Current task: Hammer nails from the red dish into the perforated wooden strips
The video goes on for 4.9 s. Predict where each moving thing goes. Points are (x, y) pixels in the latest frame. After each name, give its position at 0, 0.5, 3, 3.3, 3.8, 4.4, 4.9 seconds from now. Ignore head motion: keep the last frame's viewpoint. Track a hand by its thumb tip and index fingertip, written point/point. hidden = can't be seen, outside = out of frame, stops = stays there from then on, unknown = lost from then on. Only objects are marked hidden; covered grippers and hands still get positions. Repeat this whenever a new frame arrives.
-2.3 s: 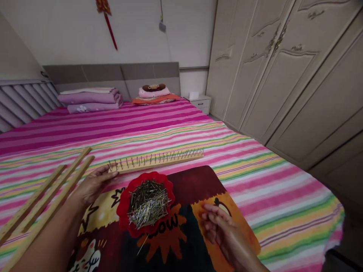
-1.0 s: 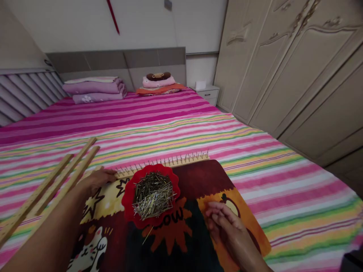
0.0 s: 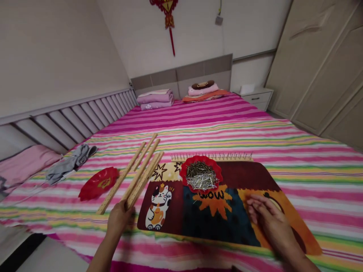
perforated wooden strip: (142, 181) (141, 173) (217, 217) (212, 213) (211, 217) (211, 217) (206, 216)
left hand: (131, 206)/(128, 201) (128, 202)/(126, 201) outside outside outside/(180, 261) (198, 196)/(195, 196) (194, 202)/(192, 204)
right hand: (252, 200)/(251, 196) (250, 201)/(248, 198) (258, 222)/(251, 223) (252, 225)/(246, 223) outside outside outside

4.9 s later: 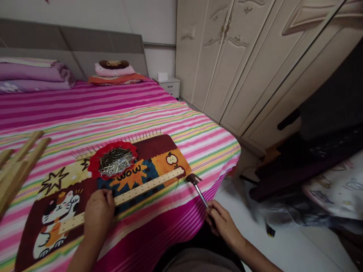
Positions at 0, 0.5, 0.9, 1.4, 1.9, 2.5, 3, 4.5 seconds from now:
perforated wooden strip: (128, 196) (117, 202) (109, 208) (114, 204) stops
claw hammer: (204, 201) (193, 192) (189, 191) (196, 185) (196, 185) (196, 186) (189, 172) (197, 178)
metal nail: hidden hidden hidden (148, 171) (163, 168) (164, 170) (164, 170) hidden
left hand: (110, 191)/(109, 194) (103, 197)/(102, 202) (91, 205)/(88, 209) (152, 172)/(147, 173) (167, 166)/(162, 167) (167, 169)/(164, 170) (166, 169)/(167, 170) (119, 165)/(120, 165)
right hand: (208, 208)/(207, 214) (195, 197)/(196, 200) (192, 196)/(192, 198) (197, 188)/(198, 191) (197, 188)/(197, 191) (197, 189)/(196, 192) (193, 179)/(185, 168) (199, 183)/(194, 174)

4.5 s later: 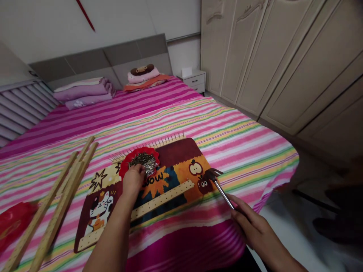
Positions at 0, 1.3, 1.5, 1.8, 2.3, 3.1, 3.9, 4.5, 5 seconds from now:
claw hammer: (228, 201) (235, 206) (237, 208) (241, 210) (239, 209) (236, 209) (206, 198) (226, 205) (227, 203)
metal nail: hidden (160, 182) (177, 188) (184, 186) (188, 183) (183, 181) (184, 182) hidden hidden
left hand: (143, 170)/(144, 171) (164, 185)/(161, 178) (183, 191)/(177, 185) (188, 186)/(182, 183) (192, 182)/(187, 182) (184, 181)/(180, 180) (184, 183)/(185, 184) (165, 179)/(165, 176) (143, 172)/(144, 171)
right hand: (231, 208)/(224, 193) (237, 212)/(228, 198) (240, 214)/(231, 199) (244, 216)/(233, 201) (241, 215)/(232, 200) (238, 215)/(230, 199) (213, 208)/(200, 192) (230, 212)/(220, 194) (230, 209)/(222, 191)

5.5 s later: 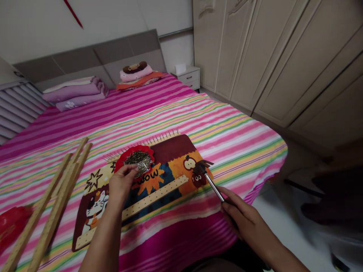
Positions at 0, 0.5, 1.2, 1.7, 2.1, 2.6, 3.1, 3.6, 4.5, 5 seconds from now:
claw hammer: (219, 196) (221, 197) (216, 198) (194, 194) (203, 197) (215, 195) (215, 196) (216, 197) (208, 200) (187, 196)
metal nail: (137, 168) (168, 178) (173, 179) (174, 180) hidden hidden hidden hidden hidden hidden
metal nail: hidden hidden hidden hidden hidden hidden (133, 171) (152, 178) (168, 182) (169, 184)
left hand: (139, 169)/(137, 167) (172, 177)/(168, 176) (174, 179)/(172, 179) (173, 181)/(174, 182) (172, 181)/(172, 180) (141, 173)/(141, 174) (134, 169)/(132, 170) (153, 177)/(150, 176) (169, 183)/(168, 183) (168, 185)/(170, 185)
right hand: (222, 200)/(214, 186) (224, 201)/(215, 187) (220, 204)/(211, 190) (200, 202)/(188, 187) (209, 206)/(199, 189) (219, 202)/(212, 187) (218, 203)/(211, 187) (219, 205)/(211, 187) (211, 208)/(202, 191) (194, 206)/(181, 190)

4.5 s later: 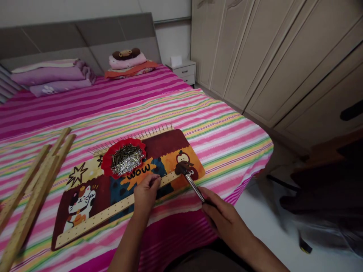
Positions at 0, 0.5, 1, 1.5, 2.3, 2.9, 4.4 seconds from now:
claw hammer: (199, 195) (178, 191) (193, 193) (200, 192) (199, 194) (198, 196) (195, 194)
left hand: (160, 178)/(160, 178) (160, 180)/(161, 180) (148, 177)/(148, 173) (122, 169)/(123, 171) (155, 180)/(152, 180) (154, 181)/(153, 180) (127, 172)/(129, 172)
right hand: (203, 202)/(194, 185) (185, 201)/(173, 185) (198, 201)/(190, 184) (204, 199)/(198, 182) (203, 202)/(196, 185) (202, 203)/(195, 185) (199, 201)/(192, 187)

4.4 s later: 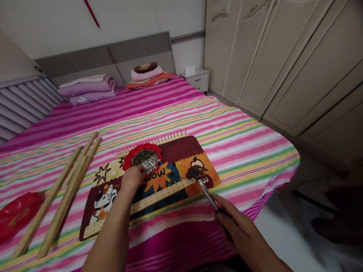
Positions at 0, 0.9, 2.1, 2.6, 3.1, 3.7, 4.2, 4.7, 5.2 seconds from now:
claw hammer: (212, 202) (212, 204) (212, 205) (211, 206) (206, 206) (183, 203) (209, 217) (228, 215) (238, 218)
metal nail: hidden (143, 173) (161, 189) (162, 187) (165, 187) (165, 189) hidden hidden hidden
left hand: (145, 174)/(147, 173) (143, 172)/(140, 175) (163, 189)/(162, 187) (161, 188)/(164, 189) (166, 187)/(166, 186) (166, 188)/(167, 192) (167, 189)/(167, 187) (165, 191)/(164, 188) (149, 203)/(148, 193)
right hand: (216, 209)/(208, 194) (216, 210)/(207, 195) (216, 212)/(208, 198) (216, 214)/(206, 197) (212, 217)/(202, 199) (189, 211)/(176, 194) (214, 224)/(204, 206) (232, 224)/(225, 207) (237, 221)/(233, 212)

